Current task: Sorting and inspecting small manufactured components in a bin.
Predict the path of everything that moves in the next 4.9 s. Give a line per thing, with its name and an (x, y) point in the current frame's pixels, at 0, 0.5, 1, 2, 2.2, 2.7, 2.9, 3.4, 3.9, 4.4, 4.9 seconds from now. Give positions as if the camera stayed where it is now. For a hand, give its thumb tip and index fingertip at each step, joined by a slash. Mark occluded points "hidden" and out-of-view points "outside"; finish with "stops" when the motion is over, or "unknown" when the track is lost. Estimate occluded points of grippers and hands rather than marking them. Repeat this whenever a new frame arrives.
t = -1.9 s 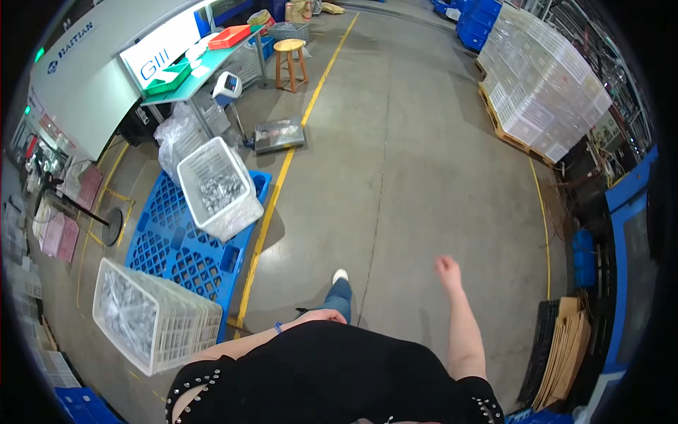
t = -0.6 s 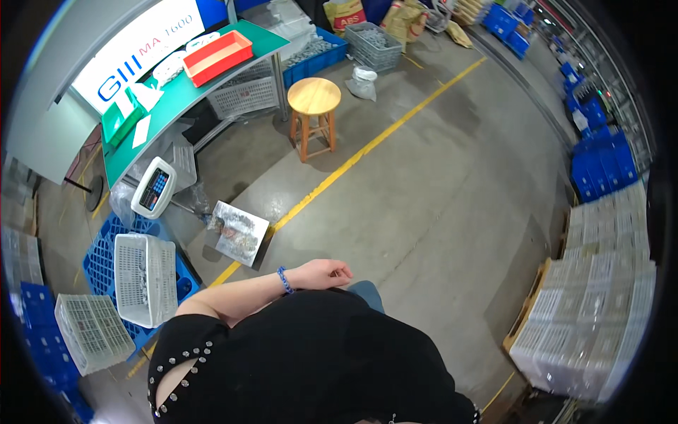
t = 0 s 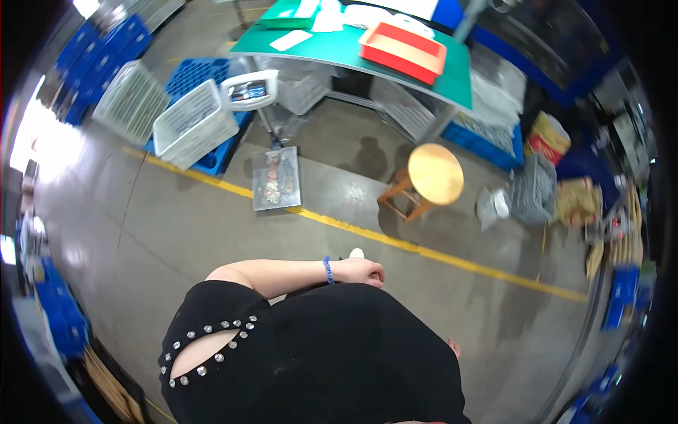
white plastic basket of grey parts: (195, 124) (195, 124) (195, 124) (193, 122) (197, 125) (185, 139) (189, 146) (244, 205) (370, 285) (507, 274) (511, 197)
left hand: (381, 287)/(382, 282) (347, 234)/(345, 231) (248, 242)/(249, 241) (166, 164)/(167, 167) (169, 168)/(170, 170) (146, 170)/(150, 169) (151, 162)/(156, 160) (196, 174)/(206, 171) (316, 231)/(327, 228) (450, 247)/(455, 242) (408, 188)/(397, 191)
right hand: (446, 342)/(446, 342) (443, 231)/(443, 233) (324, 196)/(327, 198) (209, 127)/(216, 132) (212, 132)/(218, 134) (186, 169)/(192, 170) (185, 189)/(191, 192) (223, 263)/(228, 267) (326, 349)/(333, 348) (478, 344)/(479, 344) (537, 239)/(538, 239)

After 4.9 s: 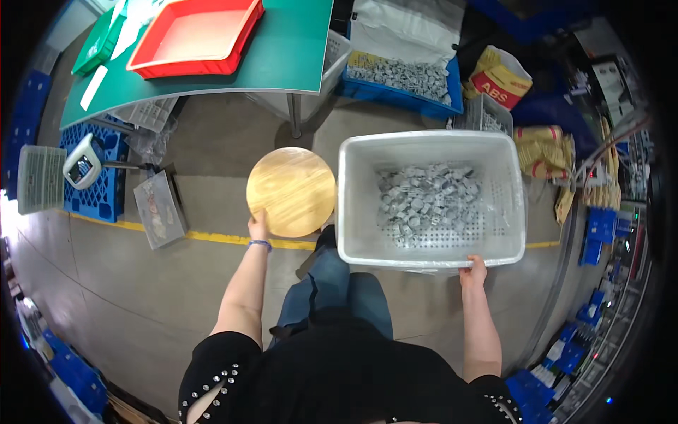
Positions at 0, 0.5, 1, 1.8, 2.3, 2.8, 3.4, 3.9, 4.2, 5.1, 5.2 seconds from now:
white plastic basket of grey parts: (430, 199) (392, 147) (375, 157) (374, 160) (366, 160) stops
round wooden stool: (291, 193) (266, 233) (290, 245) (284, 244) (294, 233) hidden hidden hidden hidden (293, 238) (293, 238)
left hand: (269, 210)/(261, 213) (233, 253)/(235, 255) (300, 271)/(280, 279) (302, 279)/(271, 273) (298, 253)/(287, 249) (393, 170)/(390, 172) (508, 202)/(503, 200) (565, 169)/(562, 166) (580, 169)/(577, 166) (569, 221)/(566, 223) (570, 218)/(567, 220)
right hand: (473, 260)/(476, 255) (443, 177)/(445, 173) (411, 189)/(411, 187) (378, 215)/(381, 216) (438, 227)/(435, 227) (478, 272)/(475, 272) (530, 265)/(526, 264) (548, 245)/(545, 244) (560, 220)/(558, 220) (561, 239)/(558, 238) (560, 241)/(558, 241)

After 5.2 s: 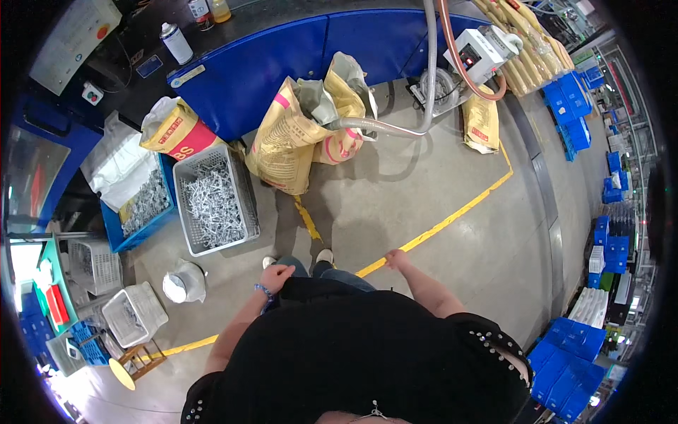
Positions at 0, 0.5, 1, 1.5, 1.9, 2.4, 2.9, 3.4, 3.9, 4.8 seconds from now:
left hand: (296, 269)/(291, 276) (304, 216)/(300, 230) (327, 195)/(327, 201) (379, 200)/(380, 205) (386, 205)/(388, 208) (380, 233)/(381, 234) (391, 233)/(390, 236) (396, 258)/(393, 257) (334, 317)/(337, 314) (174, 328)/(171, 320)
right hand: (387, 260)/(385, 259) (394, 222)/(391, 223) (475, 125)/(474, 121) (476, 83)/(473, 77) (477, 85)/(475, 81) (480, 84)/(478, 81) (479, 101)/(476, 95) (398, 189)/(394, 191) (339, 213)/(340, 215) (182, 282)/(182, 282)

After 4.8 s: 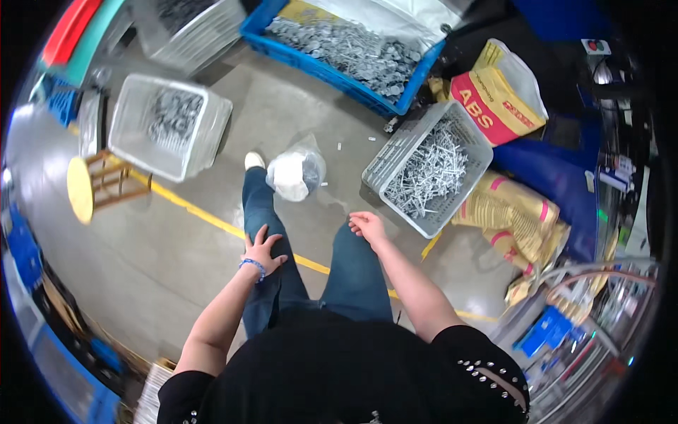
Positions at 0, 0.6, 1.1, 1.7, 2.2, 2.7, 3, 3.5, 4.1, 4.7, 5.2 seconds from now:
small grey plastic piece: (339, 146) (339, 146) (339, 146) (338, 130) hidden hidden hidden hidden hidden hidden hidden
grey sprue with round caps: (390, 125) (390, 125) (390, 125) (390, 125) (390, 125) (390, 125) (390, 125) (390, 125) (390, 125) (426, 94) hidden
left hand: (285, 260)/(281, 239) (231, 220)/(234, 203) (230, 214)/(231, 198) (233, 204)/(237, 186) (242, 168)/(244, 154) (299, 83)/(300, 81) (379, 71)/(387, 68) (372, 71)/(379, 71) (343, 41)/(344, 40) (359, 48)/(360, 49) (362, 55)/(360, 55)
right hand: (355, 219)/(351, 216) (326, 187)/(323, 191) (335, 167)/(340, 167) (336, 134)/(339, 134) (382, 125)/(386, 124) (377, 148)/(380, 148) (386, 131)/(399, 130) (382, 135)/(390, 134) (419, 97)/(426, 93) (423, 96)/(430, 96) (417, 98)/(420, 97)

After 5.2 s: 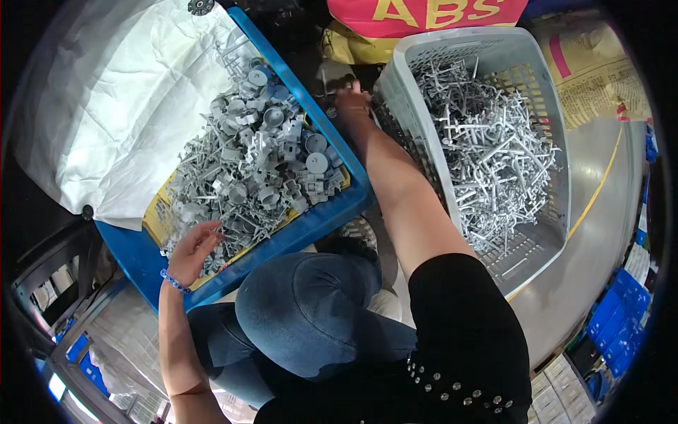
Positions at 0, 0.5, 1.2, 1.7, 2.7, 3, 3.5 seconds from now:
blue bin of grey molded parts: (244, 170) (244, 170) (244, 170) (244, 170) (224, 189) (229, 194) (223, 199)
left hand: (215, 237)/(219, 225) (213, 233)/(218, 220) (200, 254)/(205, 240) (265, 280)/(268, 255) (209, 287)/(208, 279) (215, 289)/(214, 285) (206, 292)/(197, 281)
right hand: (342, 96)/(341, 88) (485, 123)/(464, 90) (368, 181)/(370, 177) (376, 149)/(379, 142) (356, 159)/(370, 135) (361, 153)/(375, 141) (371, 147)/(381, 120)

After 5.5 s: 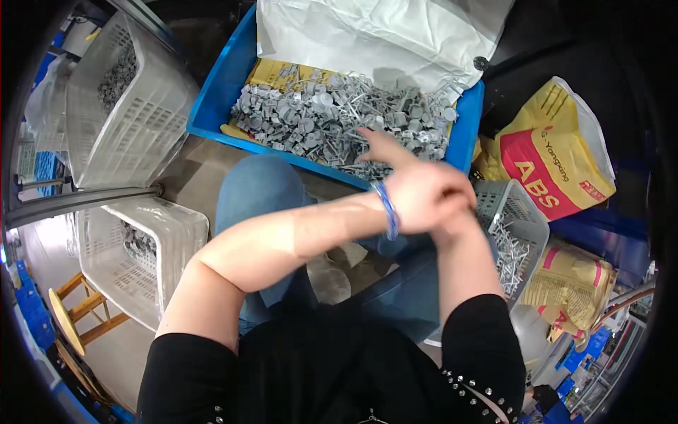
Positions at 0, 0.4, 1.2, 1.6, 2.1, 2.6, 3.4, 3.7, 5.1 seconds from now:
grey branched plastic runner: hidden hidden (402, 112) (514, 165) hidden hidden hidden hidden hidden
grey branched plastic runner: hidden hidden hidden hidden hidden hidden (421, 130) (449, 133) hidden
left hand: (459, 199)/(466, 196) (413, 194)/(419, 189) (435, 233)/(440, 225) (425, 250)/(430, 236) (403, 281)/(409, 264) (384, 249)/(399, 229) (389, 245)/(400, 225) (389, 235)/(398, 216) (386, 265)/(394, 247)
right hand: (360, 157)/(359, 126) (350, 166)/(347, 137) (388, 116)/(391, 117) (521, 170)/(518, 164) (425, 176)/(427, 159) (353, 167)/(353, 159) (419, 138)/(422, 143) (439, 130)/(436, 134) (378, 180)/(372, 177)

